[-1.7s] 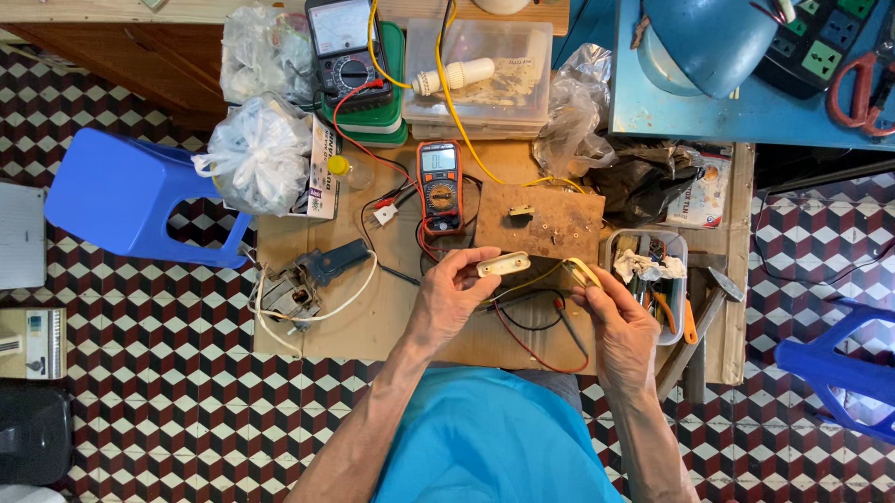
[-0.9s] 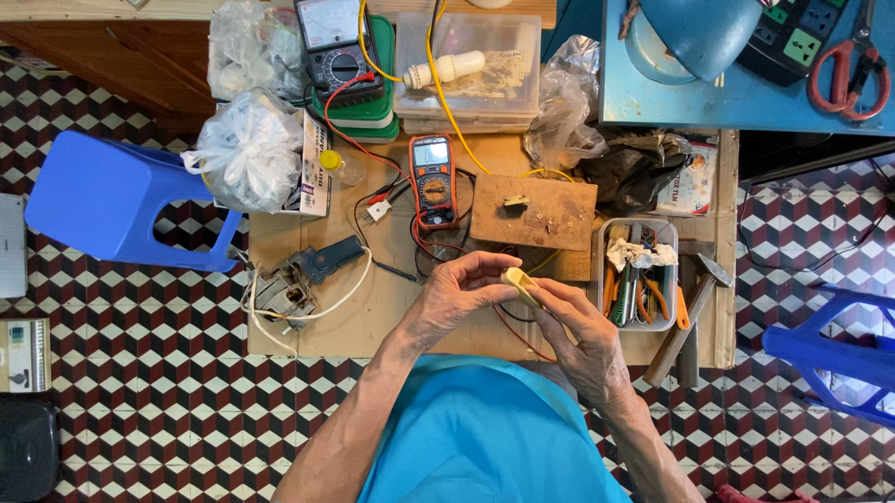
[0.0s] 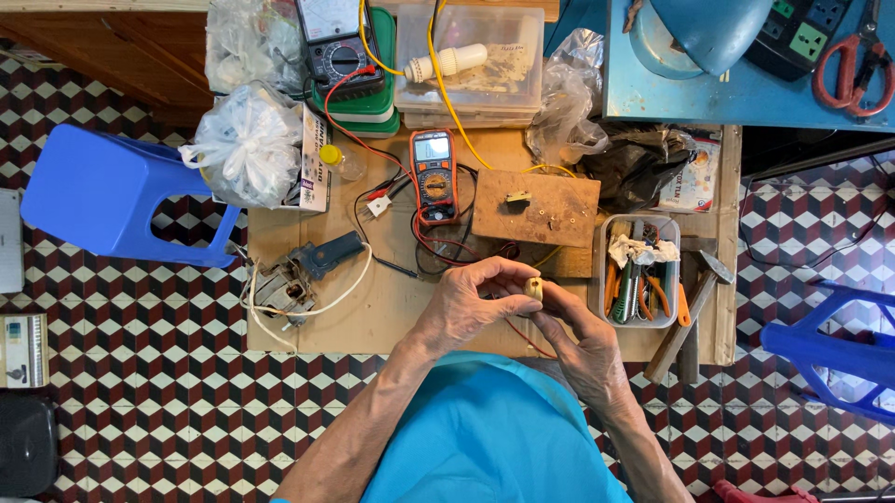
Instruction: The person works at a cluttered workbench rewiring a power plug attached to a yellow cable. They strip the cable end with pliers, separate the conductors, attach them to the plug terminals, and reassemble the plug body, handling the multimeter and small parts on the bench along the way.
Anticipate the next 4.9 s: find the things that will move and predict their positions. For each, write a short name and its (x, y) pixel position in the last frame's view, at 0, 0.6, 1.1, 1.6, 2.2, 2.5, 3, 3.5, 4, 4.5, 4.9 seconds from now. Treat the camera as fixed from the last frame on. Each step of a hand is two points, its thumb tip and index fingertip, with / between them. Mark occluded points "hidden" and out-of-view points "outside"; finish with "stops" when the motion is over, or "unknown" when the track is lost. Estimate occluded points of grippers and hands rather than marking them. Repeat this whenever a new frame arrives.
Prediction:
cream plastic switch cover half: (531, 289) (483, 250) (466, 227) (495, 217) (493, 239) (494, 242) (492, 250) (499, 256) stops
cream switch housing with metal contacts: (537, 291) (559, 211) (569, 221) (562, 214) (542, 219) (543, 224) (539, 233) (540, 234) (536, 232) stops
small black rocker switch piece: (517, 201) (517, 201) (517, 201) (533, 201) (549, 218) (550, 222) (549, 235) (547, 236) (543, 234) stops
left hand: (531, 306)/(532, 277) (459, 235)/(481, 221) (499, 221)/(485, 209) (526, 218)/(519, 200) (521, 229)/(527, 221) (523, 233)/(536, 217) (523, 247)/(535, 226) (544, 251)/(537, 225) stops
right hand: (537, 321)/(538, 283) (577, 222)/(559, 207) (586, 232)/(568, 218) (566, 231)/(562, 213) (536, 242)/(548, 218) (543, 243)/(549, 224) (545, 259)/(555, 231) (549, 259)/(556, 233) (543, 260)/(553, 232) stops

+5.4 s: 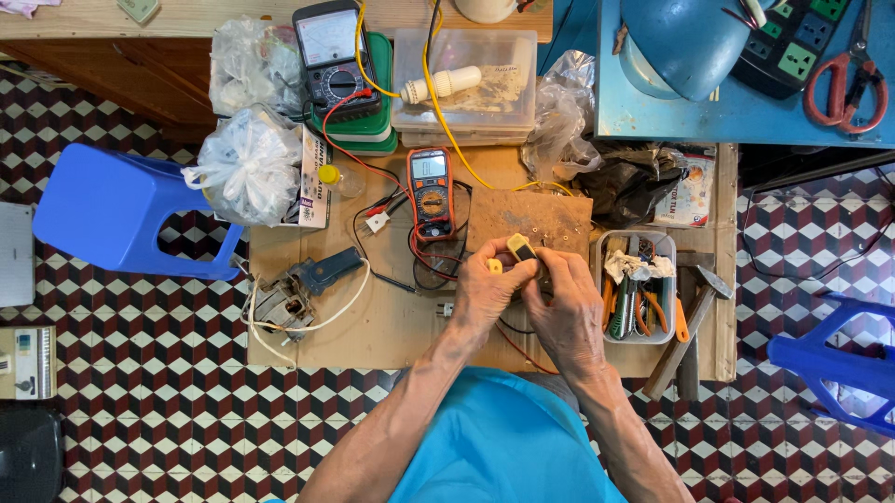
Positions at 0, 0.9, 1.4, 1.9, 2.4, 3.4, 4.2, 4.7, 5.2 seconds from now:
cream plastic switch cover half: (494, 265) (492, 266) (491, 266) (493, 266) (493, 259) (512, 190) (505, 194) (508, 193) (516, 200)
cream switch housing with metal contacts: (522, 250) (534, 256) (537, 260) (535, 261) (542, 254) (569, 184) (561, 183) (565, 185) (570, 194)
left hand: (533, 262)/(525, 243) (510, 249)/(523, 246) (530, 262)/(522, 251) (534, 263)/(521, 253) (525, 254)/(529, 249) (548, 182)/(545, 183) (534, 181)/(537, 186) (541, 182)/(537, 189) (549, 190)/(546, 194)
right hand: (530, 279)/(541, 249) (556, 264)/(541, 251) (565, 264)/(542, 253) (556, 268)/(541, 255) (563, 257)/(548, 245) (586, 189)/(582, 180) (597, 184)/(580, 179) (598, 187)/(583, 181) (599, 195)/(586, 192)

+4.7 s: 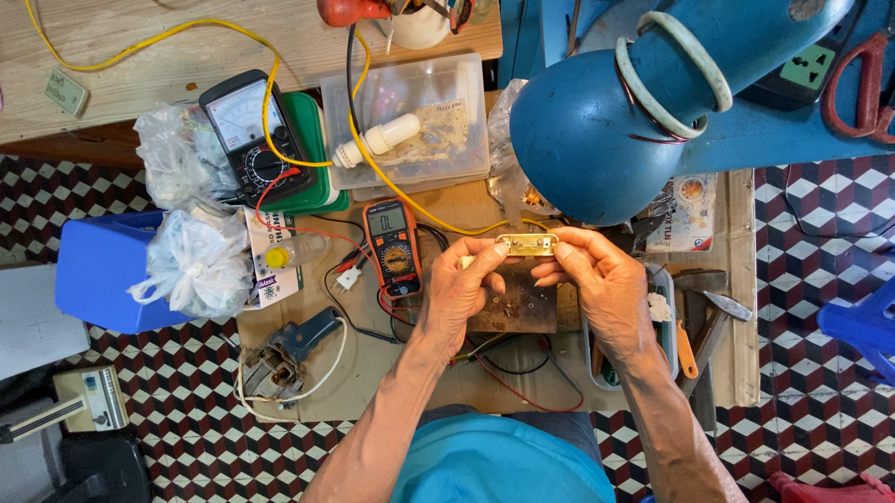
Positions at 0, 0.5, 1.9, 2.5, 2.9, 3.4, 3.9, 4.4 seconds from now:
cream plastic switch cover half: (466, 261) (475, 268) (470, 289) (469, 302) (486, 311) (498, 316) (484, 315) (477, 320)
cream switch housing with metal contacts: (527, 245) (535, 253) (533, 280) (532, 292) (533, 292) (539, 292) (531, 296) (524, 301)
left hand: (498, 248)/(499, 249) (509, 256)/(510, 253) (508, 282)/(507, 278) (506, 297)/(506, 292) (526, 309)/(514, 286) (538, 312)/(521, 287) (526, 314)/(516, 288) (519, 320)/(509, 295)
right hand: (563, 247)/(549, 235) (568, 252)/(556, 244) (570, 276)/(557, 267) (557, 294)/(554, 277) (560, 298)/(555, 285) (568, 302)/(562, 290) (559, 312)/(559, 295) (551, 314)/(552, 299)

